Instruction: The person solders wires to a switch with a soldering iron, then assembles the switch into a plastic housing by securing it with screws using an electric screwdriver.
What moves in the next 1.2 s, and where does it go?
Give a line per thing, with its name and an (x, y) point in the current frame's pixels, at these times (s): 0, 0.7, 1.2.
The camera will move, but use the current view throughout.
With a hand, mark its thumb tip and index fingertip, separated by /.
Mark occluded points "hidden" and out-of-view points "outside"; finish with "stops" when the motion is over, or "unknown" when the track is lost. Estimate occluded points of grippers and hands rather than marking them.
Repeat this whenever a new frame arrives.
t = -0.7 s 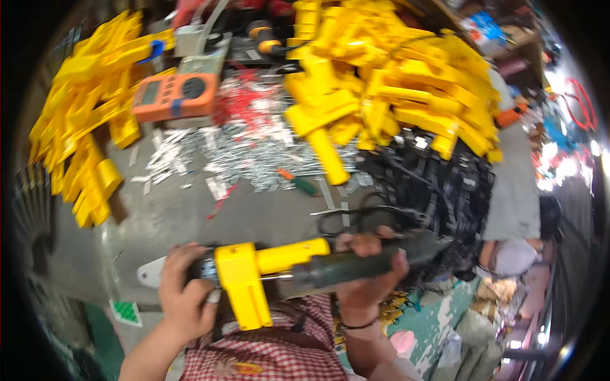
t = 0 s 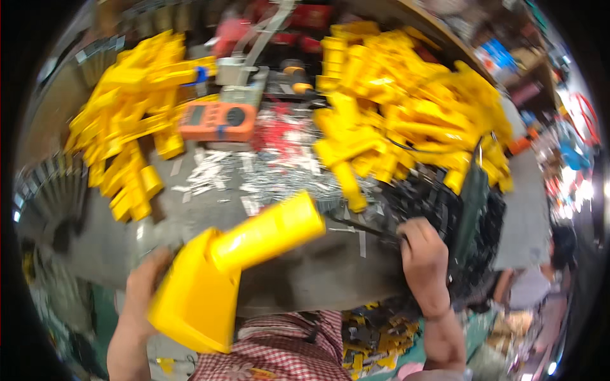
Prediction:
yellow plastic tool with metal blade and black cord: (210, 281) (120, 185) (133, 185)
left hand: (192, 301)/(177, 259) (103, 211)/(104, 203) (118, 298)/(117, 296)
right hand: (401, 243)/(400, 236) (240, 95)/(245, 93) (249, 118)/(263, 81)

